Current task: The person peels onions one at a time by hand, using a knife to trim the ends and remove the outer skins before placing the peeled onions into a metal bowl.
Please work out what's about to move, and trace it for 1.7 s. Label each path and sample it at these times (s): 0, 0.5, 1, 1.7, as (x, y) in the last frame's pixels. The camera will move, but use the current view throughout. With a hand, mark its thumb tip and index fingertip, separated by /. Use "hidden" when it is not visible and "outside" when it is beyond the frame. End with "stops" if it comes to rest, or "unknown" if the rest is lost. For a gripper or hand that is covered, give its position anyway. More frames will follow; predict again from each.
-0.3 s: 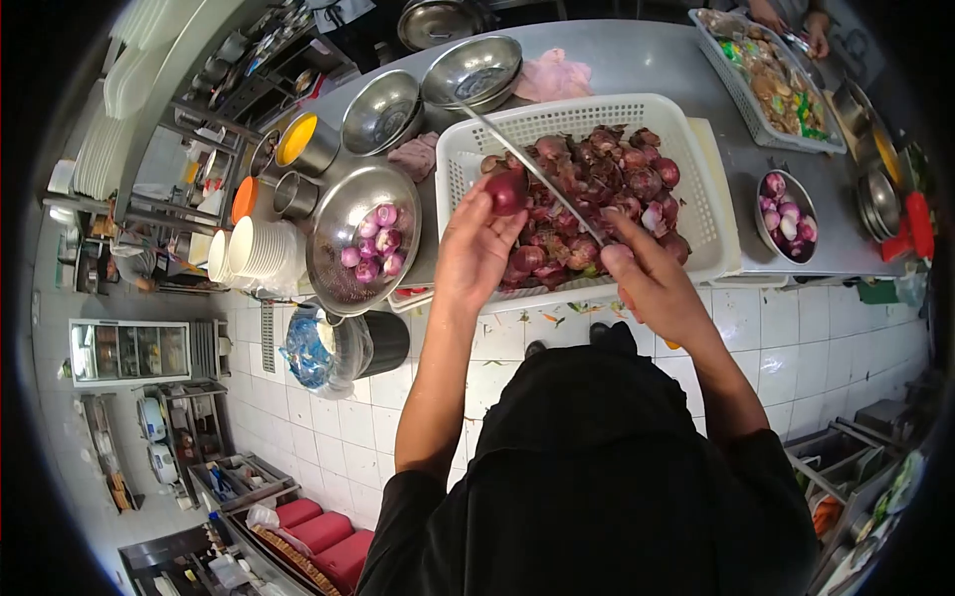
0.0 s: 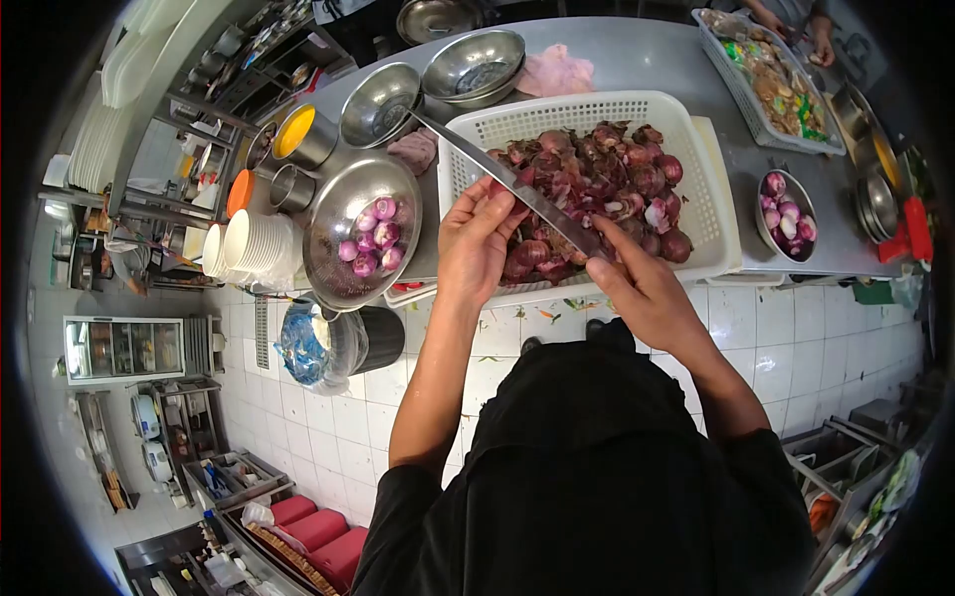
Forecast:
long knife with yellow handle: (552, 216) (569, 200) (545, 200) (571, 180)
unpeeled red onion: (500, 200) (551, 231) (519, 218) (511, 220)
left hand: (503, 197)/(501, 175) (553, 245)/(544, 208) (512, 229)/(513, 191) (501, 229)/(501, 200)
right hand: (594, 267)/(604, 225) (579, 212)/(578, 192) (585, 224)/(584, 283) (595, 204)/(587, 237)

